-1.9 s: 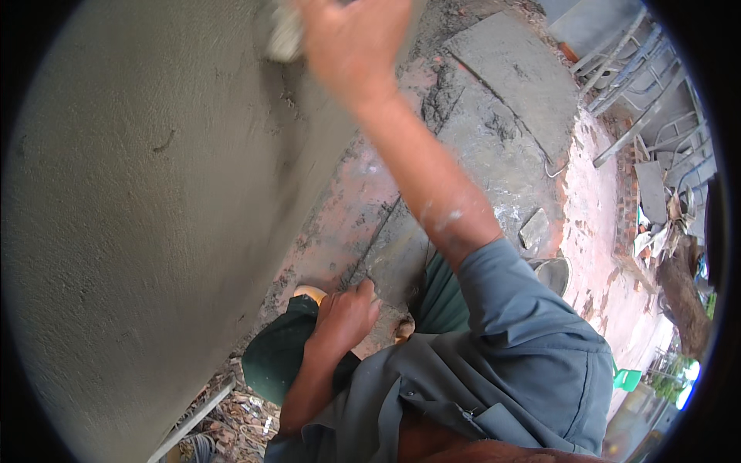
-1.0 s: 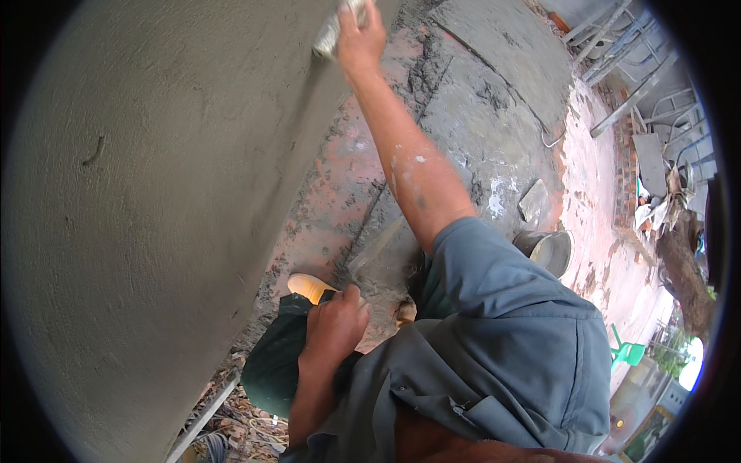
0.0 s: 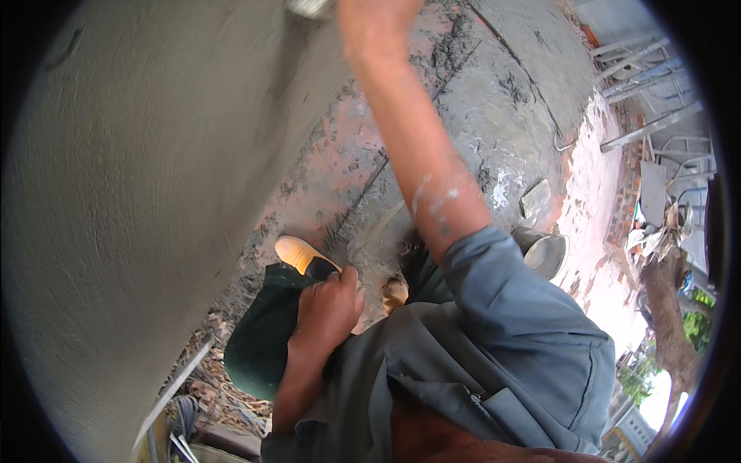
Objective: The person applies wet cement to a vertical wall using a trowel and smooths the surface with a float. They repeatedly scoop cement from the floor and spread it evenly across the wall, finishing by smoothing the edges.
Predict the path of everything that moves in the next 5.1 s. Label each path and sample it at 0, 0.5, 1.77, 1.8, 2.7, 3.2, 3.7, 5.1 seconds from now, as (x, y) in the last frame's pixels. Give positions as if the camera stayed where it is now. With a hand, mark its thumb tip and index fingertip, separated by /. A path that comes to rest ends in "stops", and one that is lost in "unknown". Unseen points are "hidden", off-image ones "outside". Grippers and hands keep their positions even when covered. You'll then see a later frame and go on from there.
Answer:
white rectangular plastering float: (310, 7) (291, 88) (486, 213) (484, 213) (521, 157) (500, 112) (494, 116) (474, 119)
pointed steel trowel with wooden handle: (365, 241) (352, 261) (443, 171) (443, 172) (507, 137) (461, 147) (505, 132) (260, 202)
left hand: (360, 294)/(345, 284) (353, 299)/(340, 287) (432, 186)/(417, 182) (432, 188)/(417, 184) (482, 173)/(470, 163) (455, 177)/(448, 184) (498, 184)/(481, 164) (266, 251)/(252, 244)
right hand: outside (303, 71)/(315, 76) (500, 202)/(484, 206) (499, 202)/(483, 206) (537, 164)/(528, 149) (523, 125)/(504, 104) (511, 127)/(491, 105) (501, 125)/(477, 107)

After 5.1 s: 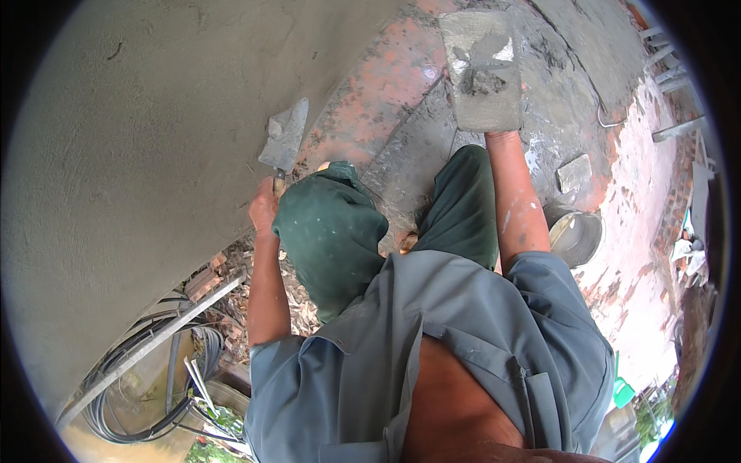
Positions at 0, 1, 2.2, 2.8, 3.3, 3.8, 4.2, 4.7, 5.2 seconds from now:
white rectangular plastering float: (483, 71) (513, 83) (432, 49) (457, 97) (489, 93) (492, 91) (493, 81) (465, 35) (484, 80)
pointed steel trowel with wooden handle: (282, 145) (294, 105) (380, 85) (297, 65) (275, 6) (234, 57) (112, 53) (415, 99) outside
left hand: (285, 186)/(273, 180) (299, 135)/(288, 137) (335, 148)/(330, 125) (298, 112)/(284, 111) (286, 32)/(285, 45) (245, 89)/(249, 102) (133, 83)/(156, 82) (362, 159)/(353, 133) outside/(313, 5)
right hand: (512, 76)/(486, 58) (548, 94)/(516, 63) (477, 48)/(450, 35) (487, 90)/(464, 77) (527, 98)/(497, 74) (529, 100)/(504, 79) (530, 84)/(500, 62) (521, 45)/(482, 27) (526, 85)/(491, 60)

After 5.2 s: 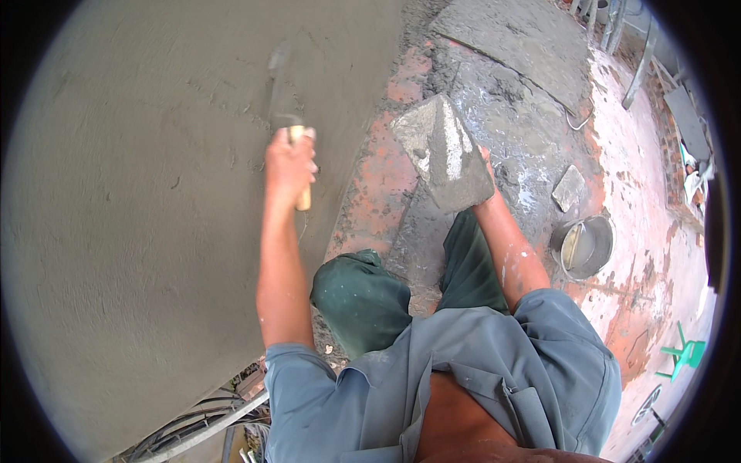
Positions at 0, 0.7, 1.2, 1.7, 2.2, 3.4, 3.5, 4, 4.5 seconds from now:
white rectangular plastering float: (443, 153) (466, 153) (478, 153) (481, 153) (469, 139) (469, 133) (469, 133) (449, 115) (156, 66)
pointed steel trowel with wooden handle: (288, 110) (347, 122) (320, 86) (311, 48) (312, 57) (281, 20) (252, 35) (112, 178) (359, 197)
left hand: (310, 131)/(304, 140) (357, 142)/(347, 146) (331, 98)/(331, 105) (322, 57)/(320, 68) (317, 78)/(313, 89) (300, 38)/(294, 47) (275, 52)/(274, 62) (165, 203)/(182, 187) (362, 233)/(350, 231)
right hand: (474, 141)/(444, 134) (484, 144)/(464, 132) (499, 149)/(478, 134) (508, 152)/(488, 139) (495, 135)/(472, 119) (499, 132)/(479, 124) (500, 131)/(480, 123) (484, 113)/(461, 104) (186, 95)/(180, 25)

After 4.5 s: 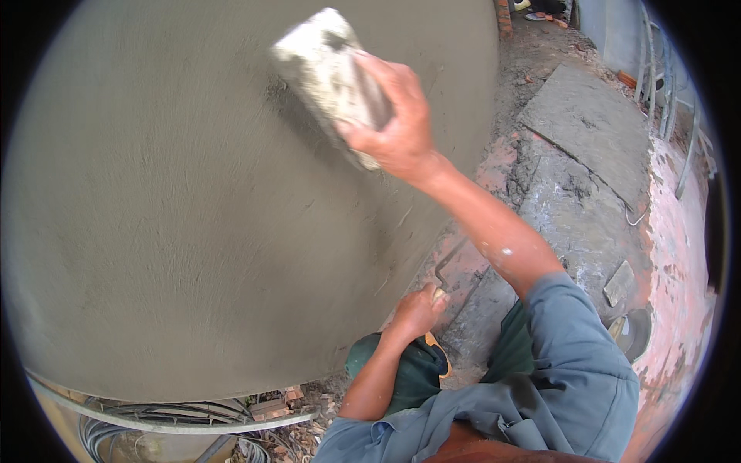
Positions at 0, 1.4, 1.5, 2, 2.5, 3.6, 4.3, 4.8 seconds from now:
white rectangular plastering float: (331, 86) (386, 61) (413, 66) (432, 100) (432, 98) (288, 237) (409, 139) (429, 92)
pointed steel trowel with wooden handle: (446, 264) (443, 289) (440, 287) (444, 287) (457, 286) (459, 298) (444, 315) (443, 316)
left hand: (442, 297)/(430, 293) (435, 318)/(422, 313) (434, 316)/(421, 312) (434, 319)/(423, 313) (440, 323)/(429, 315) (440, 332)/(438, 319) (431, 349)/(420, 343) (431, 349)/(420, 342)
right hand: (349, 124)/(364, 60) (363, 78)/(380, 45) (387, 70)/(411, 51) (422, 82)/(445, 76) (428, 99)/(445, 83) (293, 279)/(293, 233) (398, 155)/(424, 129) (436, 82)/(455, 70)

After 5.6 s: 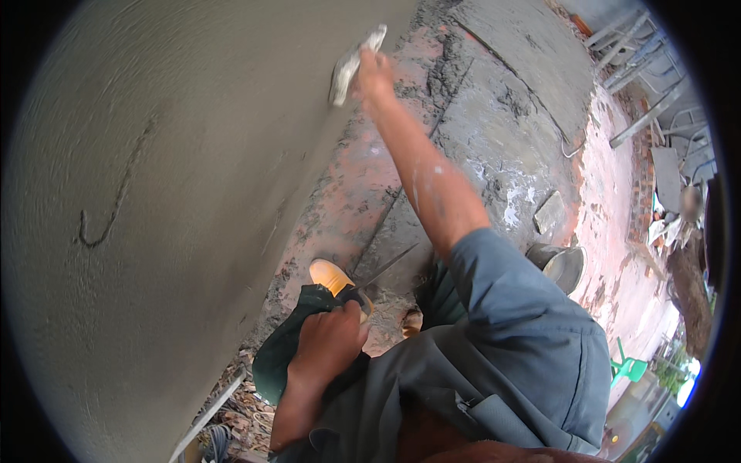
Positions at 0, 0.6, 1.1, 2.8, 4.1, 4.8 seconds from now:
white rectangular plastering float: (354, 65) (316, 124) hidden (275, 229) (253, 283) (242, 276)
pointed steel trowel with wooden handle: (373, 278) (367, 288) (371, 296) (333, 341) hidden (314, 331)
left hand: (366, 329)/(350, 320) (366, 335)/(350, 328) (369, 340)/(355, 331) (323, 363)/(319, 358) (315, 358)/(314, 347) (309, 352)/(305, 340)
right hand: (362, 38)/(376, 42) (303, 124)/(334, 107) (324, 22)/(360, 0) (281, 221)/(283, 220) (252, 279)/(260, 275) (251, 280)/(256, 259)

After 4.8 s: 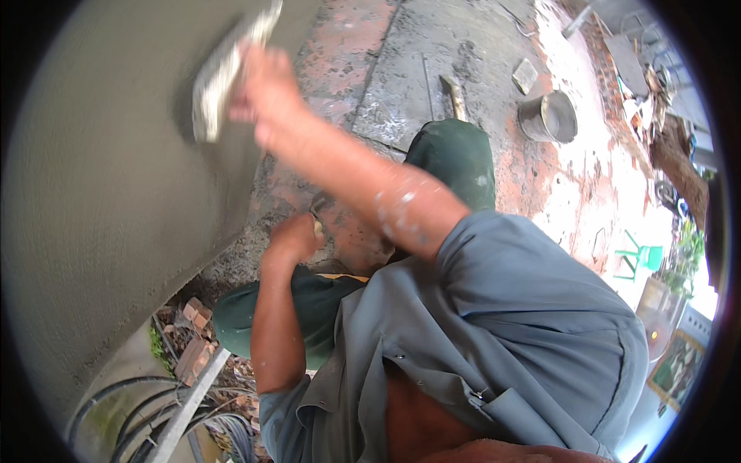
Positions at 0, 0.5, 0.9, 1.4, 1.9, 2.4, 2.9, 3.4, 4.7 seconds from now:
white rectangular plastering float: (229, 69) (523, 69) (492, 107) (471, 90) (508, 84) (493, 58) (496, 59) (496, 65) (449, 41)
pointed steel trowel with wooden handle: (318, 206) (335, 133) (417, 72) (460, 75) (474, 62) (375, 72) (294, 118) (289, 115) (431, 48)
left hand: (317, 236)/(308, 226) (328, 155)/(313, 161) (409, 88)/(399, 92) (460, 87)/(448, 94) (471, 86)/(458, 80) (389, 114)/(384, 117) (308, 131)/(319, 143) (303, 129)/(313, 139) (417, 104)/(401, 93)
right hand: (246, 49)/(246, 57) (537, 67)/(526, 62) (502, 102)/(490, 104) (479, 80)/(468, 86) (523, 88)/(512, 75) (521, 75)/(495, 50) (522, 74)/(494, 49) (523, 79)/(495, 57) (476, 39)/(455, 27)

